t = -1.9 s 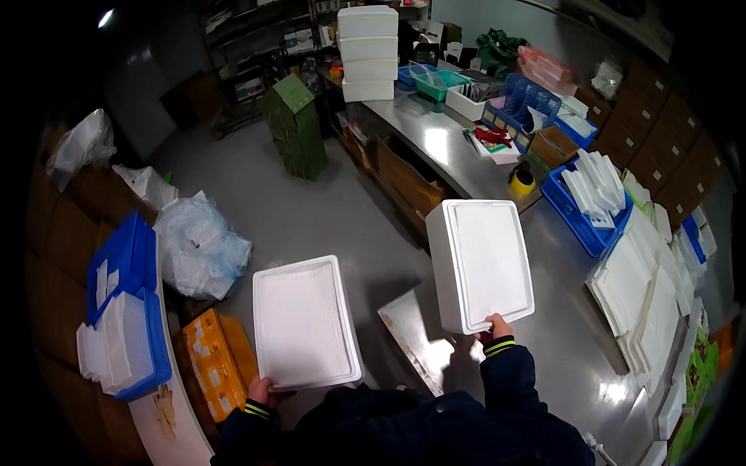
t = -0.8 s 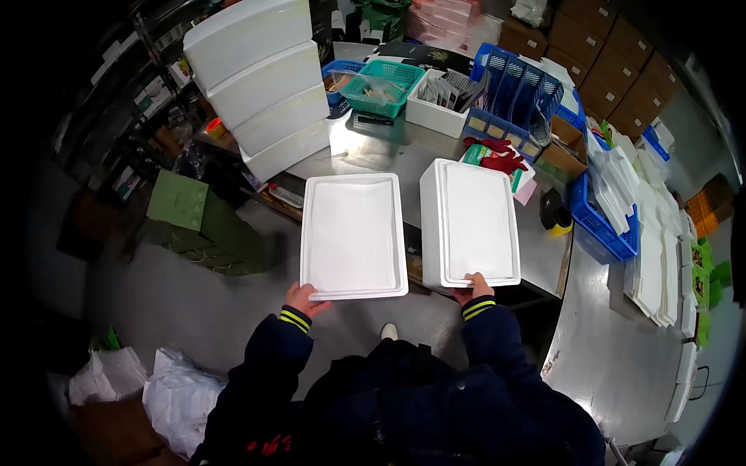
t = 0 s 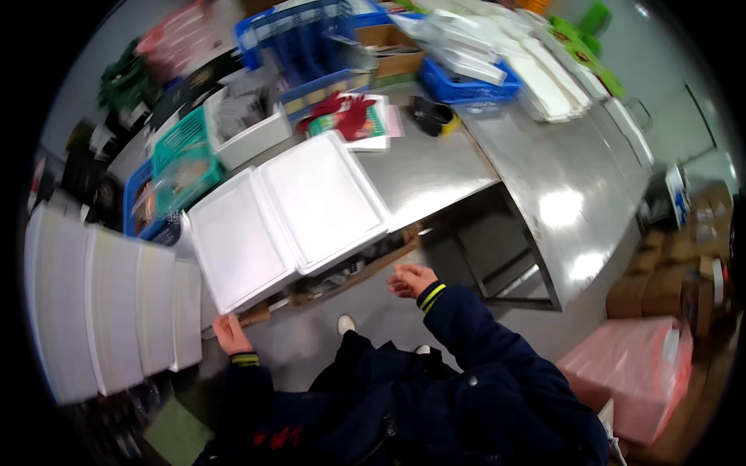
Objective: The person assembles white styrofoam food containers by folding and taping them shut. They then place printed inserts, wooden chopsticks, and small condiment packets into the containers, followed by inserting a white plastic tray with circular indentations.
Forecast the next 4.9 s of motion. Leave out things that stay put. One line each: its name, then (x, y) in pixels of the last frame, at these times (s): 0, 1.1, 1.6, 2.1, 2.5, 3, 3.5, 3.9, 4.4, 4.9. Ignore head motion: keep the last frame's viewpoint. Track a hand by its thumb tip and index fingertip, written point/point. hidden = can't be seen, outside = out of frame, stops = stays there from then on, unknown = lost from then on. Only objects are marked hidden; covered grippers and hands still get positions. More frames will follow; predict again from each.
white styrofoam box: hidden (622, 116) (622, 116) (622, 116) (622, 116) (622, 116) (618, 121) (638, 178) (649, 265) (632, 321)
white styrofoam box: hidden (641, 146) (641, 146) (641, 146) (641, 146) (642, 145) (640, 147) (642, 160) (630, 175) (616, 222)
left hand: (235, 313)/(234, 313) (589, 253)/(587, 248) (641, 246)/(639, 244) (630, 185)/(626, 184) (635, 152)/(628, 152) (621, 128)/(614, 127) (616, 136)/(611, 136) (636, 206)/(630, 204) (647, 284)/(640, 285) (629, 335)/(622, 338)
right hand: (399, 271)/(395, 269) (607, 333)/(603, 330) (634, 320)/(631, 321) (656, 227)/(653, 226) (654, 195)/(650, 196) (641, 162)/(637, 165) (640, 167)/(637, 169) (643, 177)/(638, 175) (632, 183)/(626, 184) (619, 222)/(610, 227)

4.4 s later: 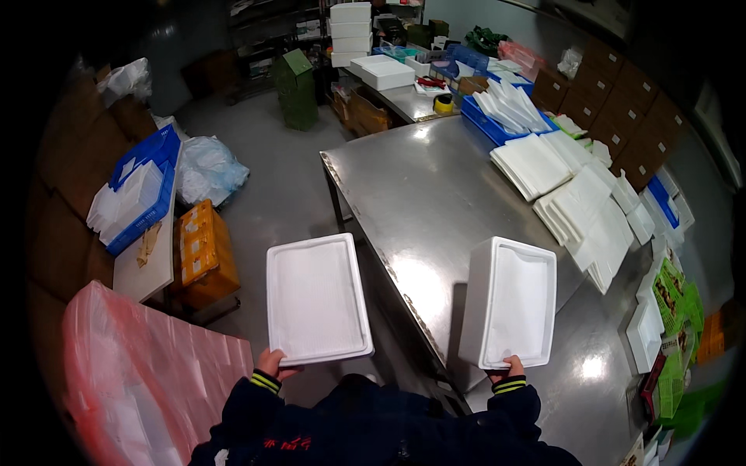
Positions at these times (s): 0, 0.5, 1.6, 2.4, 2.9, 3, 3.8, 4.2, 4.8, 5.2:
white styrofoam box: (318, 299) (260, 226) (330, 108) (410, 104) (412, 106) (413, 105) (416, 117) (407, 110) (405, 95) (401, 94)
white styrofoam box: (511, 303) (396, 202) (382, 107) (433, 103) stops
left hand: (286, 353)/(293, 342) (232, 269)/(238, 262) (299, 111)/(306, 114) (382, 99)/(386, 103) (383, 102)/(387, 106) (385, 102)/(387, 107) (374, 88)/(378, 85) (372, 89)/(376, 85) (378, 84)/(383, 79) (389, 86)/(393, 84)
right hand: (507, 359)/(499, 347) (405, 250)/(399, 247) (370, 139)/(372, 143) (417, 135)/(415, 140) (424, 134)/(422, 143) (426, 135)/(423, 143) (394, 124)/(394, 128) (375, 115)/(383, 115) (386, 98)/(383, 100) (457, 94)/(461, 96)

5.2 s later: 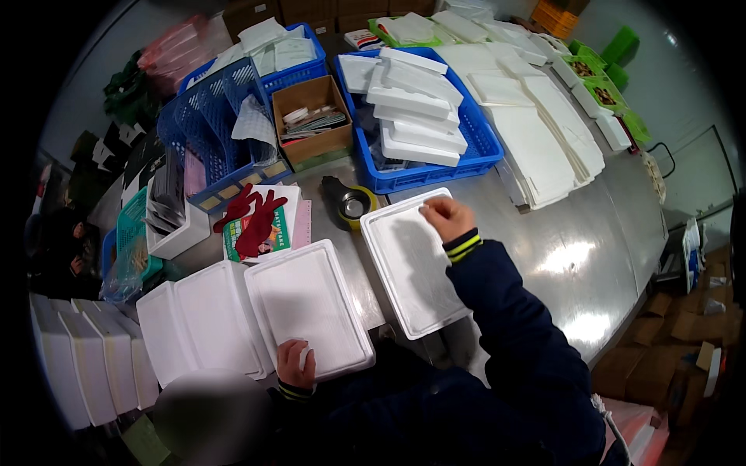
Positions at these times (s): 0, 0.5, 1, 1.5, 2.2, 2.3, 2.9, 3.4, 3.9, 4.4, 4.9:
gray printed booklet: hidden hidden hidden hidden (179, 217) (194, 235) (215, 342) stops
green-covered booklet: hidden hidden hidden hidden hidden (163, 189) (147, 332) (169, 345) stops
gray printed booklet: hidden hidden hidden hidden hidden hidden hidden hidden (149, 191) (269, 313) (300, 318)
left hand: (309, 354)/(304, 346) (304, 343)/(299, 333) (190, 273)/(167, 269) (165, 235)/(155, 229) (178, 201)/(167, 189) (170, 200)/(165, 193) (133, 323)/(133, 310) (160, 225)/(141, 212) (143, 211)/(143, 205) (212, 333)/(214, 325) (177, 202)/(155, 195)
right hand: (420, 209)/(423, 202) (397, 119)/(395, 95) (291, 222)/(283, 212) (168, 242)/(168, 197) (210, 223)/(211, 211) (221, 235)/(222, 219) (207, 279)/(204, 266) (226, 289)/(223, 280) (262, 303)/(262, 296) (282, 326)/(281, 303) (392, 339)/(396, 329)

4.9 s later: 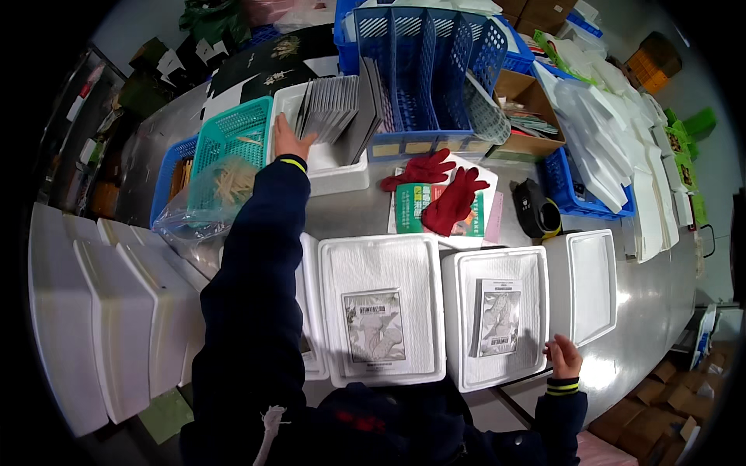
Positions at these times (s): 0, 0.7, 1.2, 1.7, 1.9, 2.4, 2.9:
gray printed booklet: (303, 111) (340, 135) (600, 297) (588, 285) (587, 280) (589, 290) (589, 290)
white foam tray with round holes: hidden hidden hidden hidden hidden (604, 114) (587, 98)
left hand: (315, 135)/(283, 114) (312, 184)/(317, 162) (519, 361)/(533, 346) (512, 368)/(524, 351) (491, 368)/(498, 350) (479, 354)/(481, 335) (474, 373)/(476, 359)
right hand: (555, 347)/(556, 338) (539, 334)/(532, 321) (609, 320)/(607, 296) (572, 308)/(579, 289) (574, 299)/(580, 280) (605, 137)/(624, 117) (601, 114)/(600, 99)

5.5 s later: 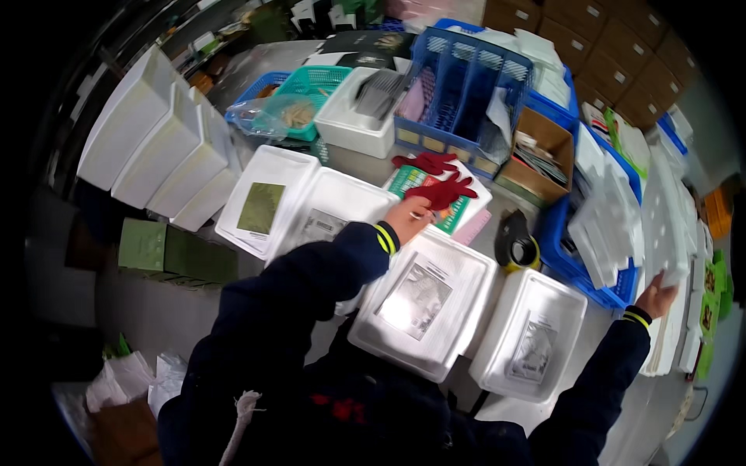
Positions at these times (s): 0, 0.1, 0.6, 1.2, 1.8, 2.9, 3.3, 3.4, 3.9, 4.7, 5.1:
small wooden utensil: hidden hidden hidden hidden hidden (295, 261) (404, 290) (403, 287) stops
small wooden utensil: hidden hidden hidden hidden hidden hidden (307, 273) (322, 281) (539, 344) (541, 332) (541, 332)
small wooden utensil: hidden hidden hidden hidden (259, 138) (283, 238) (309, 251) (325, 257) (386, 296) (264, 192) (266, 199)
small wooden utensil: hidden hidden hidden hidden hidden (272, 238) (296, 252) (312, 259) (364, 299) (252, 196) (251, 159)
white foam tray with round holes: (664, 227) (638, 214) (622, 210) stops
left hand: (433, 227)/(433, 207) (356, 179)/(353, 167) (296, 128)/(297, 128) (302, 122)/(299, 124) (260, 146)/(258, 156) (265, 265)/(270, 273) (288, 277)/(295, 288) (301, 284)/(306, 296) (351, 325)/(344, 337) (254, 217)/(262, 225) (255, 177)/(256, 182)
right hand: (659, 278)/(672, 277) (627, 254)/(642, 239) (525, 312)/(528, 304) (503, 335)/(509, 327) (504, 314)/(507, 304) (299, 263)/(310, 259) (394, 279)/(402, 284) (386, 291)/(398, 288) (536, 338)/(543, 338) (343, 308)/(341, 303) (344, 313)/(343, 308)

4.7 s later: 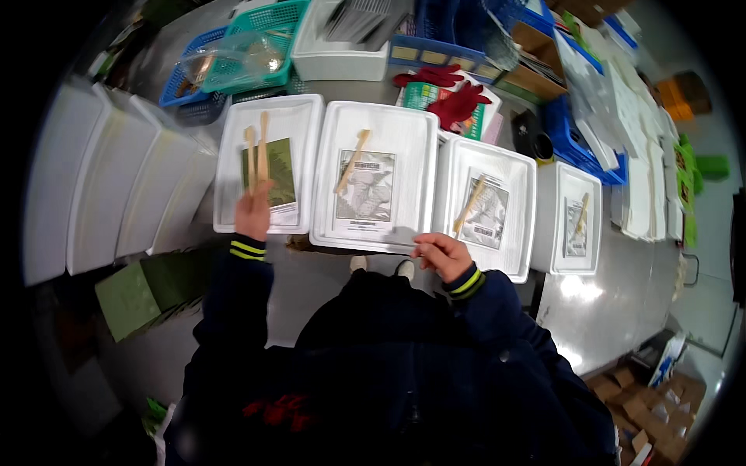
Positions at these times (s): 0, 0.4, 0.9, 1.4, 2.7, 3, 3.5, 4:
small wooden utensil: (251, 160) (226, 119) hidden hidden hidden hidden hidden hidden
white foam tray with round holes: (606, 116) (606, 116) (606, 116) (606, 116) (536, 224) (537, 228) (537, 224) (540, 219)
left hand: (265, 185)/(275, 190) (239, 138)/(241, 144) (224, 67)/(217, 64) (244, 76)/(239, 68) (568, 278)/(576, 269) (570, 279)/(577, 270) (564, 279)/(570, 270) (557, 279)/(569, 266)
right hand: (427, 246)/(418, 242) (430, 251)/(421, 246) (449, 264)/(442, 258) (599, 188)/(620, 178) (577, 181)/(575, 175) (575, 182)/(575, 175) (572, 182)/(573, 177) (588, 183)/(594, 171)

